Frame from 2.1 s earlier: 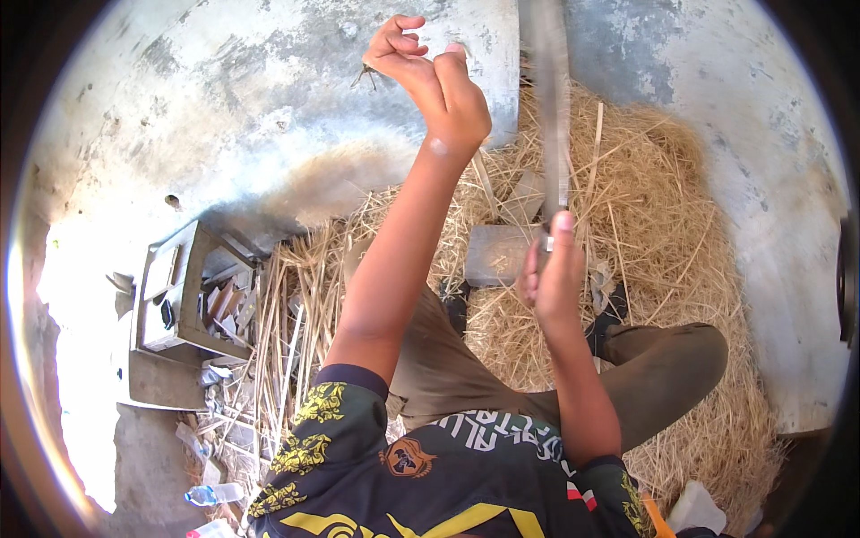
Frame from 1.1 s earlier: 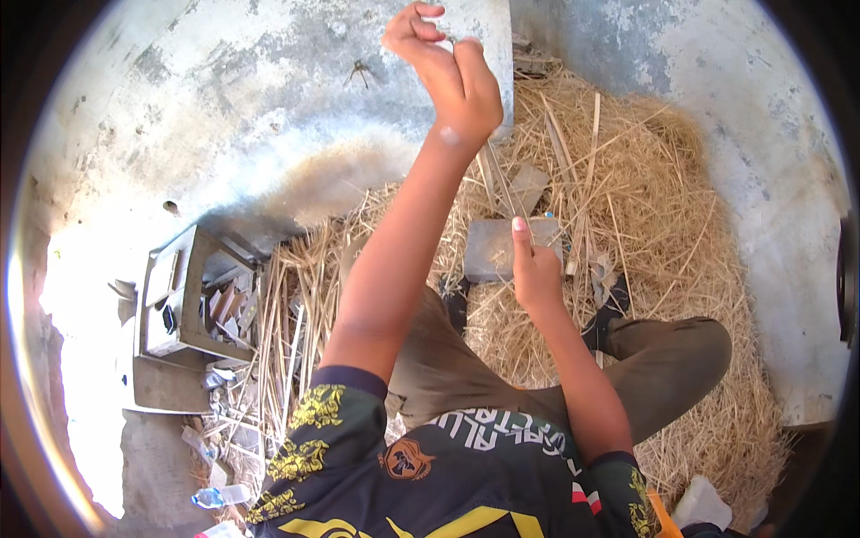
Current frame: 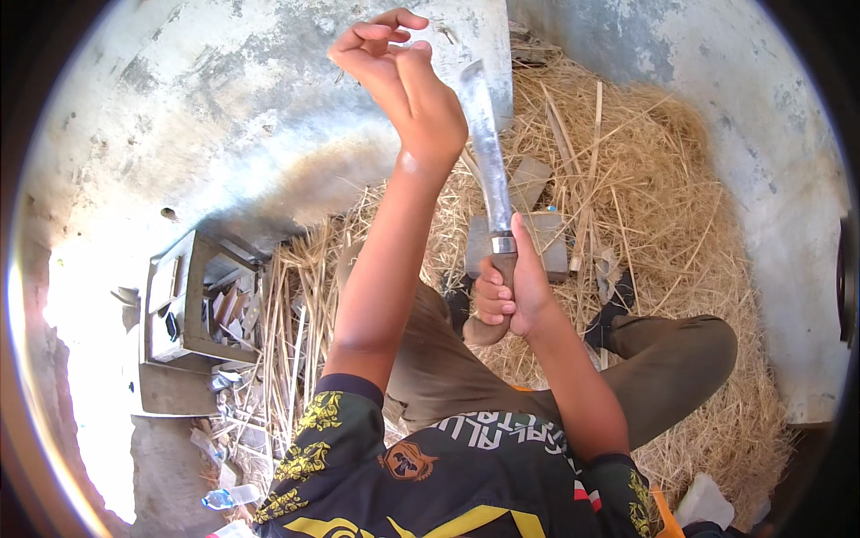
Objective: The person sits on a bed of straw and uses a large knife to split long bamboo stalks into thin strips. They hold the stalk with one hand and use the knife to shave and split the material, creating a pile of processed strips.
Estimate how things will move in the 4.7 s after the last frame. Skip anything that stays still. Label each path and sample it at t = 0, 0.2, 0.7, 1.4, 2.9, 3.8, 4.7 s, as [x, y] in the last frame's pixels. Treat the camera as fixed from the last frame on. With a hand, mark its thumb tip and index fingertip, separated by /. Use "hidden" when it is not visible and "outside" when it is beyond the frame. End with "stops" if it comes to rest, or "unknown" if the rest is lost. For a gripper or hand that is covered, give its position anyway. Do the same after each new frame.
large knife with wooden handle: [496, 195] [552, 135] [497, 193] [514, 208] [497, 206] [465, 186] [465, 186]
long bamboo strip: [472, 164] [464, 159] hidden hidden [493, 120] [419, 122] [426, 121]
left hand: [416, 43]/[379, 30] [402, 50]/[361, 35] [440, 40]/[394, 26] [473, 55]/[426, 37] [448, 24]/[402, 5] [343, 79]/[322, 88] [345, 76]/[324, 93]
right hand: [524, 213]/[507, 276] [560, 204]/[531, 258] [519, 224]/[510, 285] [519, 234]/[526, 287] [512, 221]/[494, 263] [574, 215]/[579, 223] [570, 223]/[571, 220]

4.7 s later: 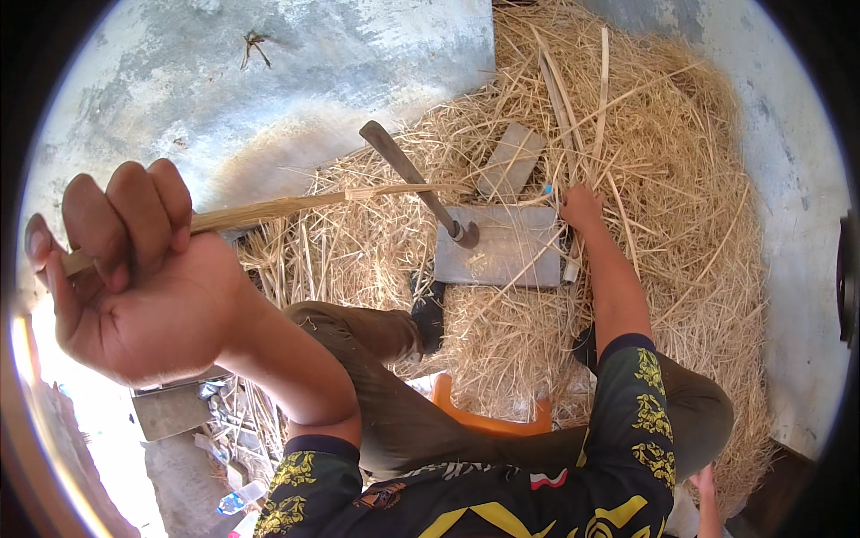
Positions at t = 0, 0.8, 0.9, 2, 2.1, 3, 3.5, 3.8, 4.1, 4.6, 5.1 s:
large knife with wooden handle: [421, 187] [421, 187] [421, 187] [421, 187] [421, 187] [421, 187] [427, 182] [423, 186] [398, 295] [397, 234] [387, 231]
long bamboo strip: [285, 206] [221, 279] [220, 278] [238, 313] [228, 326] [243, 352] [188, 327] [202, 303] [222, 308] [227, 330] [238, 384]
small blue pen: [548, 191] [768, 293] [770, 321] [725, 502] [728, 500] hidden hidden hidden hidden hidden hidden
left hand: [85, 262]/[91, 282] [86, 233]/[65, 220] [88, 228]/[68, 215] [86, 242]/[80, 237] [76, 261]/[82, 230] [81, 265]/[86, 250] [98, 268]/[85, 264] [98, 251]/[85, 248] [109, 248]/[92, 241] [114, 258]/[94, 252] [115, 300]/[93, 292]
right hand: [565, 207]/[566, 203] [755, 293]/[756, 296] [760, 315]/[761, 320] [733, 480]/[741, 463] [747, 471]/[759, 459] [584, 303]/[586, 285] [454, 229]/[468, 233] [444, 249]/[453, 259] [431, 317]/[459, 329] [463, 296]/[472, 301] [430, 284]/[444, 281]

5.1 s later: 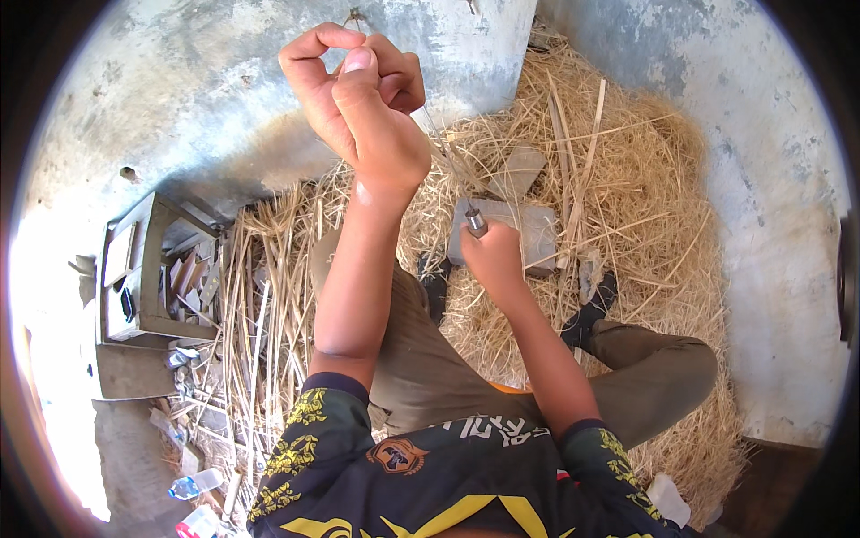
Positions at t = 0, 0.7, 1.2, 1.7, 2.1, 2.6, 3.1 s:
large knife with wooden handle: [453, 175] [488, 223] [466, 181] [550, 131] [572, 148] [569, 186] [596, 184]
long bamboo strip: [438, 157] [432, 145] [427, 136] [525, 106] [536, 128] [515, 112] [510, 79]
left hand: [365, 57]/[353, 37] [439, 69]/[426, 41] [328, 46]/[316, 25] unknown
right hand: [465, 235]/[473, 240] [474, 257]/[478, 268] [467, 237]/[473, 251] [526, 199]/[531, 224] [536, 219]/[539, 241] [524, 247]/[530, 268] [537, 258]/[543, 286]

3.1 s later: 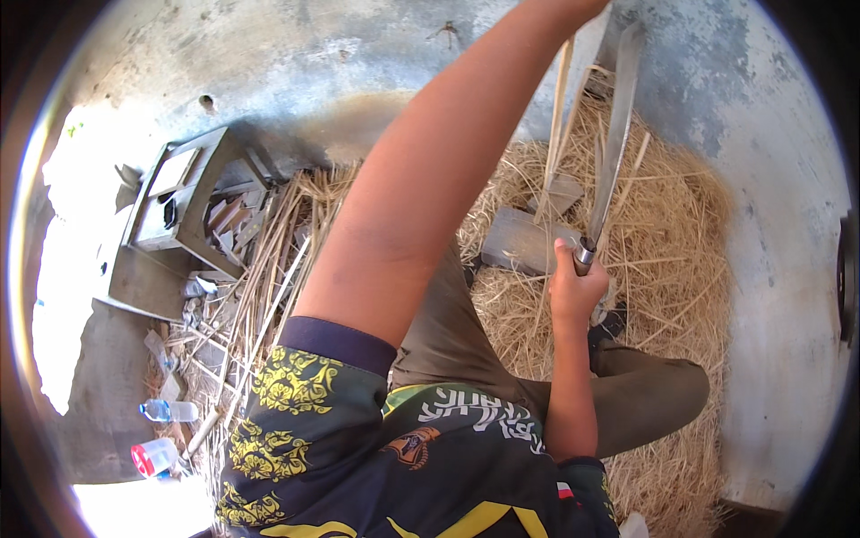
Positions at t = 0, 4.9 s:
large knife with wooden handle: [609, 168] [531, 245]
right hand: [561, 243]/[562, 267] [523, 285]/[527, 294]

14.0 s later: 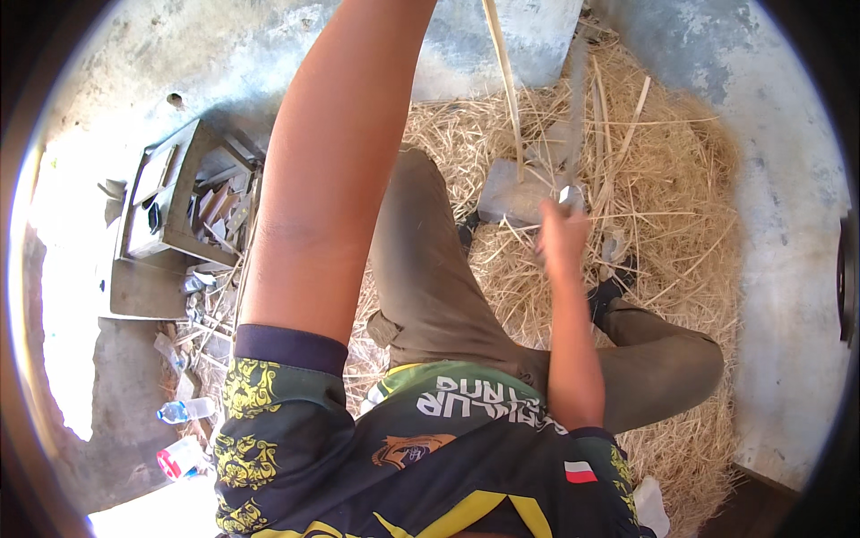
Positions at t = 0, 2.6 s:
large knife with wooden handle: [574, 141] [617, 112]
right hand: [545, 204]/[548, 217] [567, 176]/[566, 200]

